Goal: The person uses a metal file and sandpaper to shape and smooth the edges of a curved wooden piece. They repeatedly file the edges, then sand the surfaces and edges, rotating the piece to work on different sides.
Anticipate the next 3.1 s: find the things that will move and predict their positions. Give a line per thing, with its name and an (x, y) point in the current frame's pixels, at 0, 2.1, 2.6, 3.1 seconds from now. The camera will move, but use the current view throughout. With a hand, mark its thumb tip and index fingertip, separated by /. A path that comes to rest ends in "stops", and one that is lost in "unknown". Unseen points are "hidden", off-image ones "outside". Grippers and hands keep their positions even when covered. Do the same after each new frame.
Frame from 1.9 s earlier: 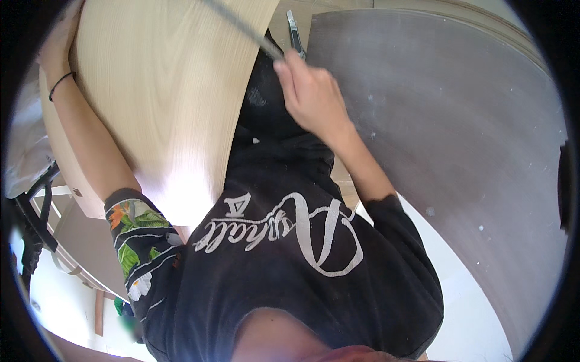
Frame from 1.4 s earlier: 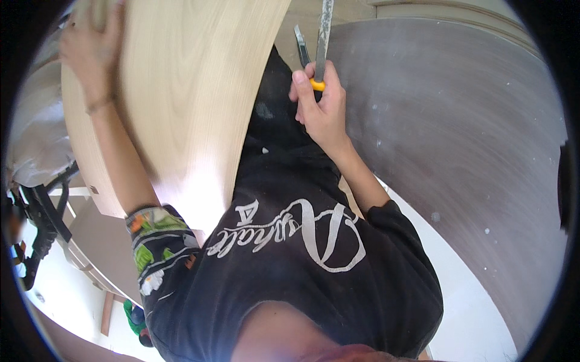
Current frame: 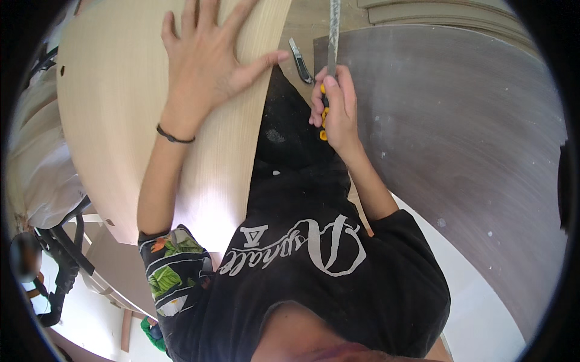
light wooden panel: (163, 104) hidden hidden (187, 95)
metal file with black and yellow handle: (333, 50) (300, 58) (309, 40) (328, 41)
right hand: (327, 74)/(315, 81) (298, 74)/(312, 82) (306, 61)/(319, 68) (318, 10)/(303, 21)

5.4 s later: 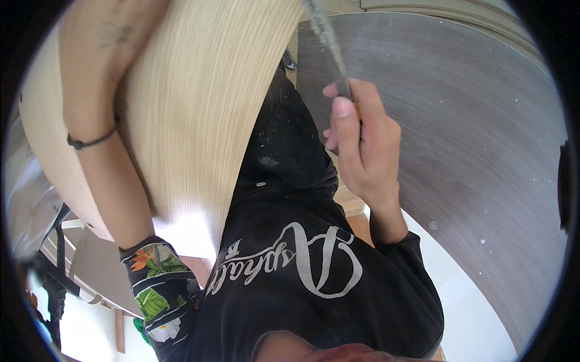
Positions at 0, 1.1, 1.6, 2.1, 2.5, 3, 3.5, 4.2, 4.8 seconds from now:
light wooden panel: hidden hidden (154, 95) (149, 93) (143, 90) (147, 107) (131, 128) (123, 116) (120, 119)
metal file with black and yellow handle: (336, 59) (307, 32) (299, 28) (294, 33) (364, 8) (336, 19) (348, 12) (222, 138) (234, 90)
right hand: (332, 105)/(329, 93) (302, 64)/(318, 70) (298, 43)/(314, 57) (294, 49)/(309, 60) outside outside/(296, 3) (346, 10)/(299, 11) (268, 158)/(281, 149) (274, 137)/(293, 133)

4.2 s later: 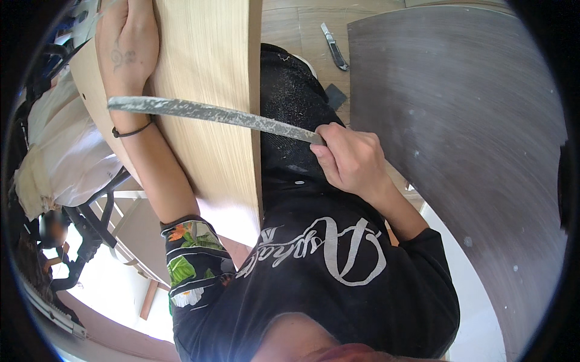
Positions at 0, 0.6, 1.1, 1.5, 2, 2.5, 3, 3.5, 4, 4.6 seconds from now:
light wooden panel: (181, 100) (178, 102) (177, 99) (179, 97) (173, 99) (168, 97) (153, 84) (151, 96) (157, 90) (151, 124)
metal file with black and yellow handle: (267, 126) (272, 82) (262, 82) (269, 59) (308, 43) (316, 40) (314, 40) (316, 47) (316, 53) (316, 53)
dark gray sandpaper: (335, 96) (335, 96) (335, 96) (335, 96) (335, 96) (335, 96) (335, 96) (335, 96) (335, 96) (318, 78)
left hand: outside outside outside outside outside outside outside (165, 1)/outside (113, 6)/outside outside
right hand: (307, 147)/(320, 141) (306, 124)/(325, 123) (299, 110)/(322, 108) (306, 93)/(327, 97) (336, 9)/(345, 22) (321, 53)/(329, 51) (323, 52)/(325, 48) (323, 61)/(328, 54) (333, 97)/(327, 83) (322, 85)/(335, 67)

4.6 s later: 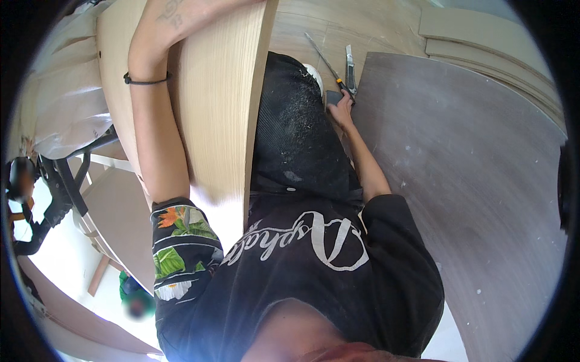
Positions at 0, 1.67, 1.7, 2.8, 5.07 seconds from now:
light wooden panel: (190, 91) (199, 67) (199, 71) (204, 85) (208, 119)
dark gray sandpaper: (333, 98) outside outside (248, 38) (281, 102)
right hand: (327, 102)/(343, 89) (315, 15)/outside (316, 17)/outside (317, 23)/outside (319, 71)/(325, 35)

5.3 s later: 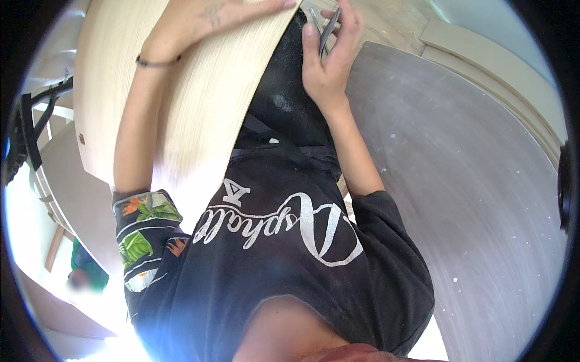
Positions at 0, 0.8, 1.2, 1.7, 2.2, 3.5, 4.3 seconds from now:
light wooden panel: (181, 72) (170, 84) (178, 113) (168, 143) (135, 88) (166, 8) hidden
dark gray sandpaper: (328, 32) (325, 17) (312, 56) (317, 34) (377, 3) outside outside
left hand: outside (183, 191)/(194, 183) (184, 226)/(178, 211) (156, 262)/(140, 239) (59, 297)/(32, 243) unknown
right hand: (307, 27)/outside (302, 14)/outside (284, 56)/(305, 26) (287, 27)/(312, 4) (349, 10)/outside outside (327, 10)/outside

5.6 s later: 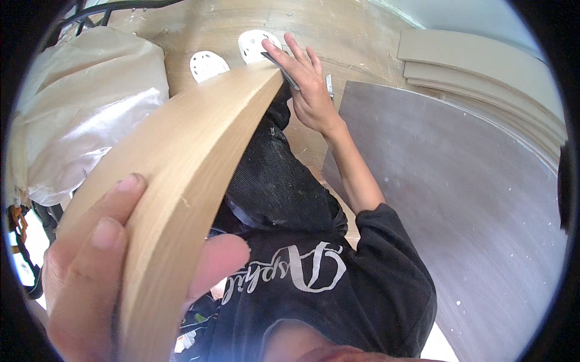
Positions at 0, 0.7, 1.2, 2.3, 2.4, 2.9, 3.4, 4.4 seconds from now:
light wooden panel: (177, 154) (159, 166) (140, 168) (125, 180) (126, 176) (121, 182) (117, 191) (132, 153)
dark gray sandpaper: (282, 71) (277, 73) (256, 109) (261, 134) (264, 126) (246, 185) (230, 156) (302, 87)
left hand: (194, 268)/(95, 207) (215, 261)/(103, 215) (216, 246)/(98, 228) (217, 220)/(108, 235) (221, 226)/(119, 239) (195, 228)/(123, 234) (169, 225)/(117, 227) (204, 287)/(155, 251)
right hand: (294, 75)/(266, 51) (294, 86)/(255, 54) (275, 103)/(227, 80) (282, 128)/(227, 98) (284, 127)/(222, 93) (259, 148)/(192, 127) (217, 183)/(162, 129) (296, 90)/(278, 63)

